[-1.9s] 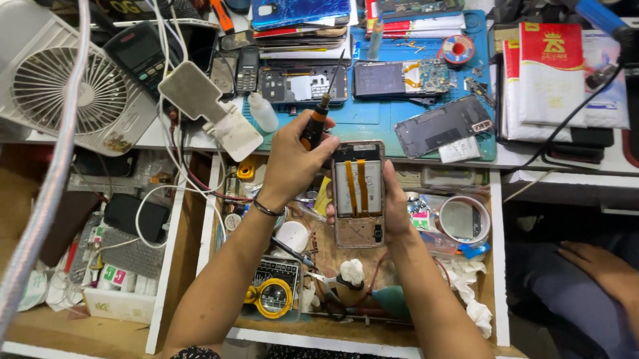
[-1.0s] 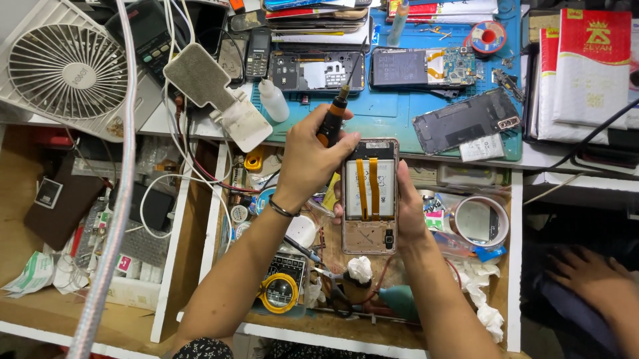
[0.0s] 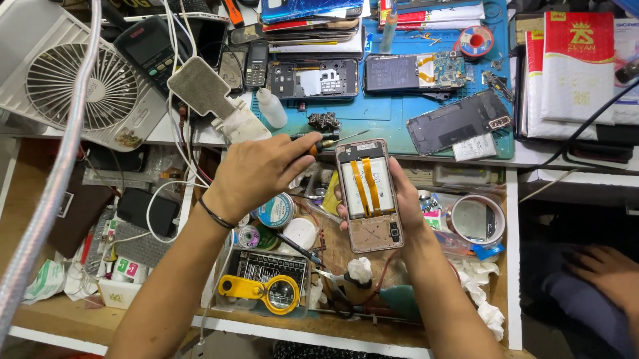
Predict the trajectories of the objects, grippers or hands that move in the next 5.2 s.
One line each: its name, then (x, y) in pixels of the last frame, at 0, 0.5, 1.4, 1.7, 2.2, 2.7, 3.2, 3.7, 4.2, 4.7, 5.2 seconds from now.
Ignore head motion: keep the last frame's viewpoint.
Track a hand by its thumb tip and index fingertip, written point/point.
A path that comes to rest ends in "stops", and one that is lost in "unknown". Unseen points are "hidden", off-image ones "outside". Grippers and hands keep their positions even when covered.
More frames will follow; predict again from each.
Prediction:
opened pink smartphone with exposed battery: (369, 196) (366, 200) (363, 201) (366, 199) (384, 180) (422, 166) (430, 169) (420, 159) (422, 152) stops
orange and black screwdriver-like tool: (298, 154) (299, 159) (303, 161) (305, 160) (290, 149) (324, 226) (352, 198) (346, 178) (332, 170) (333, 196) (344, 204)
left hand: (309, 155)/(319, 136) (307, 164)/(314, 146) (312, 163)/(325, 143) (315, 162)/(325, 141) (302, 155)/(307, 129) (332, 230)/(332, 193) (393, 225)/(358, 189) (381, 202)/(359, 157) (366, 182)/(341, 146) (334, 191)/(346, 178) (352, 201)/(354, 173)
right hand: (388, 157)/(340, 172) (388, 159)/(337, 181) (381, 161)/(334, 186) (388, 159)/(336, 185) (426, 156)/(365, 156) (468, 169)/(414, 140) (471, 176)/(441, 141) (406, 175)/(403, 125) (387, 177)/(414, 125) (391, 175)/(421, 127) (394, 173)/(417, 124)

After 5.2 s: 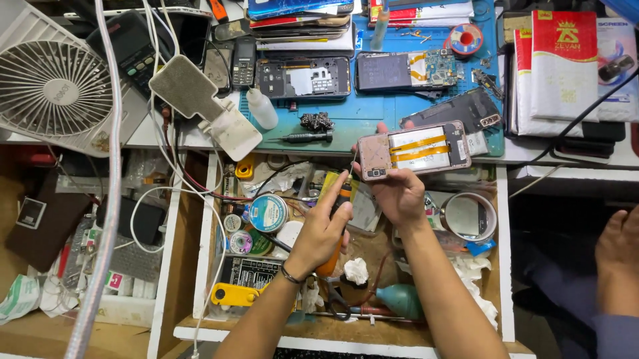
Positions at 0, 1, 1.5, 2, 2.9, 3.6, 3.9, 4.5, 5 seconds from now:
orange and black screwdriver-like tool: (339, 207) (345, 214) (348, 214) (348, 213) (338, 199) (317, 171) (317, 170) (323, 166) (324, 165)
left hand: (348, 204)/(348, 175) (350, 204)/(347, 176) (354, 205)/(352, 177) (352, 207)/(350, 178) (344, 198)/(341, 166) (333, 173)/(335, 143) (331, 170)/(339, 145) (337, 167)/(345, 147) (339, 168)/(345, 148)
right hand: (388, 174)/(410, 124) (383, 174)/(405, 124) (384, 174)/(391, 125) (384, 172)/(404, 124) (385, 173)/(401, 124) (392, 173)/(394, 128) stops

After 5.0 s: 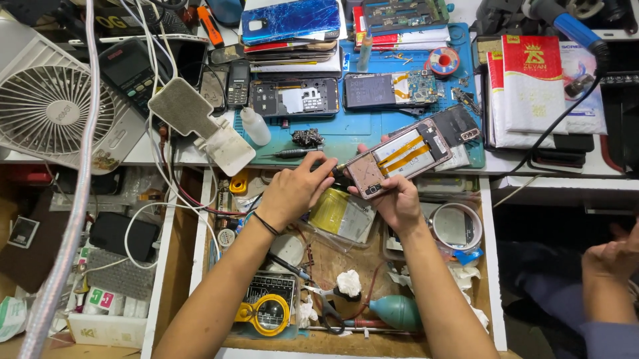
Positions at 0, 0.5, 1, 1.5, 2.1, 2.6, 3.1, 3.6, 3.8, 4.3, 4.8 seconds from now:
orange and black screwdriver-like tool: (316, 178) (317, 179) (432, 343) (442, 358) (317, 181) (317, 181) (318, 181) (323, 177) (323, 176) (326, 175) (330, 173)
left hand: (331, 181)/(336, 162) (330, 179)/(336, 162) outside/(463, 332) outside/(466, 350) (330, 184)/(336, 161) (328, 184)/(337, 162) (331, 182)/(336, 162) (336, 176)/(343, 157) (338, 173)/(345, 156) stops

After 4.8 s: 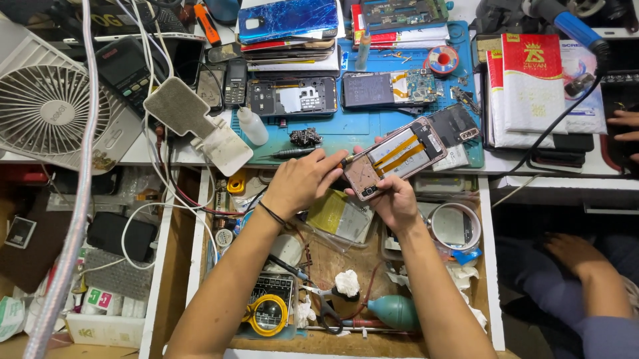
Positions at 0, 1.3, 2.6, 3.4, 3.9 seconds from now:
opened pink smartphone with exposed battery: (394, 159) (394, 159) (387, 160) (382, 166) (380, 166)
right hand: (379, 186)/(377, 141) (380, 185)/(378, 143) (377, 190)/(372, 155) (366, 194)/(376, 173) (373, 194)/(361, 169)

